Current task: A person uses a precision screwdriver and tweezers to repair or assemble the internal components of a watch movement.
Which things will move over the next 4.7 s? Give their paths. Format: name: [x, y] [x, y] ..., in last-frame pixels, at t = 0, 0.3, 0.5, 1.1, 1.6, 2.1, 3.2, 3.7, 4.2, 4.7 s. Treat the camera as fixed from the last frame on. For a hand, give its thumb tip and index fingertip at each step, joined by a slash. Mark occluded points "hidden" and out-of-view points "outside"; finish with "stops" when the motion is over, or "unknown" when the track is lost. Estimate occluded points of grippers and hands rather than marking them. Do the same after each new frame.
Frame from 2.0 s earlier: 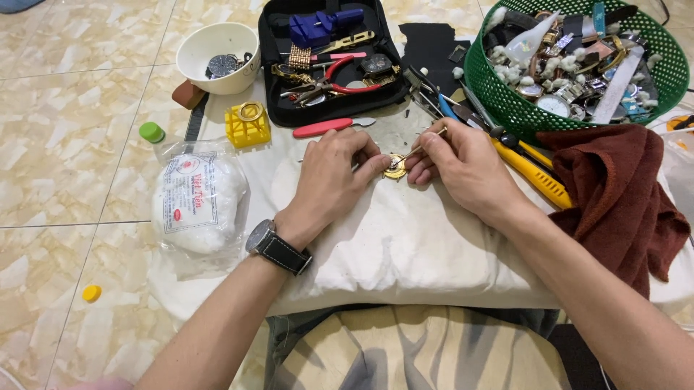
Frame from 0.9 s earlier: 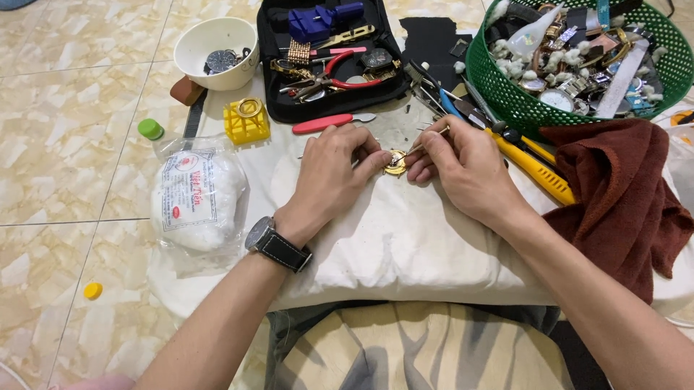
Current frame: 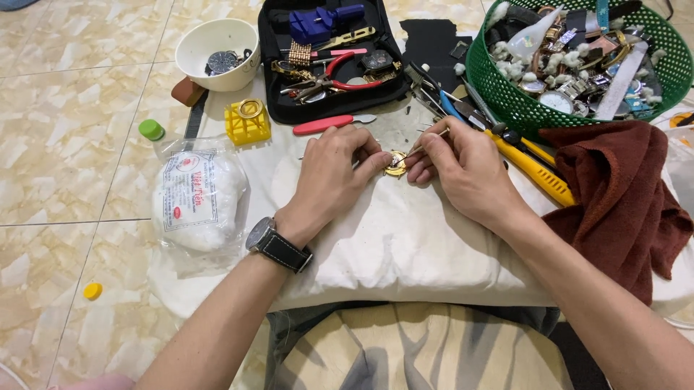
left hand: [389, 153]/[381, 158] [390, 153]/[381, 159] [390, 153]/[381, 159] [390, 153]/[381, 159] [389, 154]/[380, 160] [381, 147]/[377, 162] [386, 176]/[384, 174] [364, 172]/[364, 146] [389, 190]/[394, 168] [393, 184]/[389, 168]

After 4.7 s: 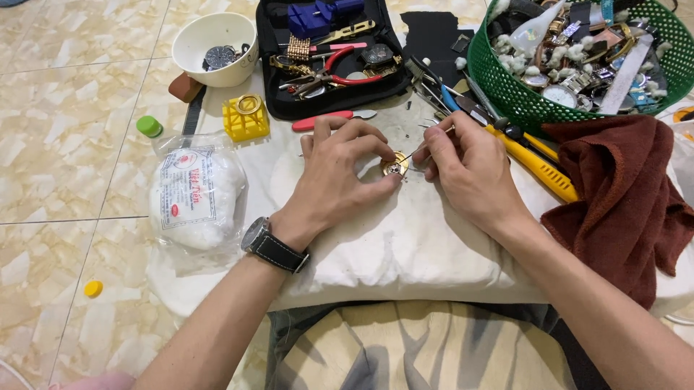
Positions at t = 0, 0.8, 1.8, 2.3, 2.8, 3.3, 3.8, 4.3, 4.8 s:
right hand: [434, 132]/[422, 145] [431, 124]/[421, 144] [431, 125]/[422, 146] [432, 125]/[421, 146] [431, 124]/[420, 146] [428, 122]/[421, 147] [423, 122]/[419, 147] [431, 117]/[420, 144] [428, 118]/[421, 144]

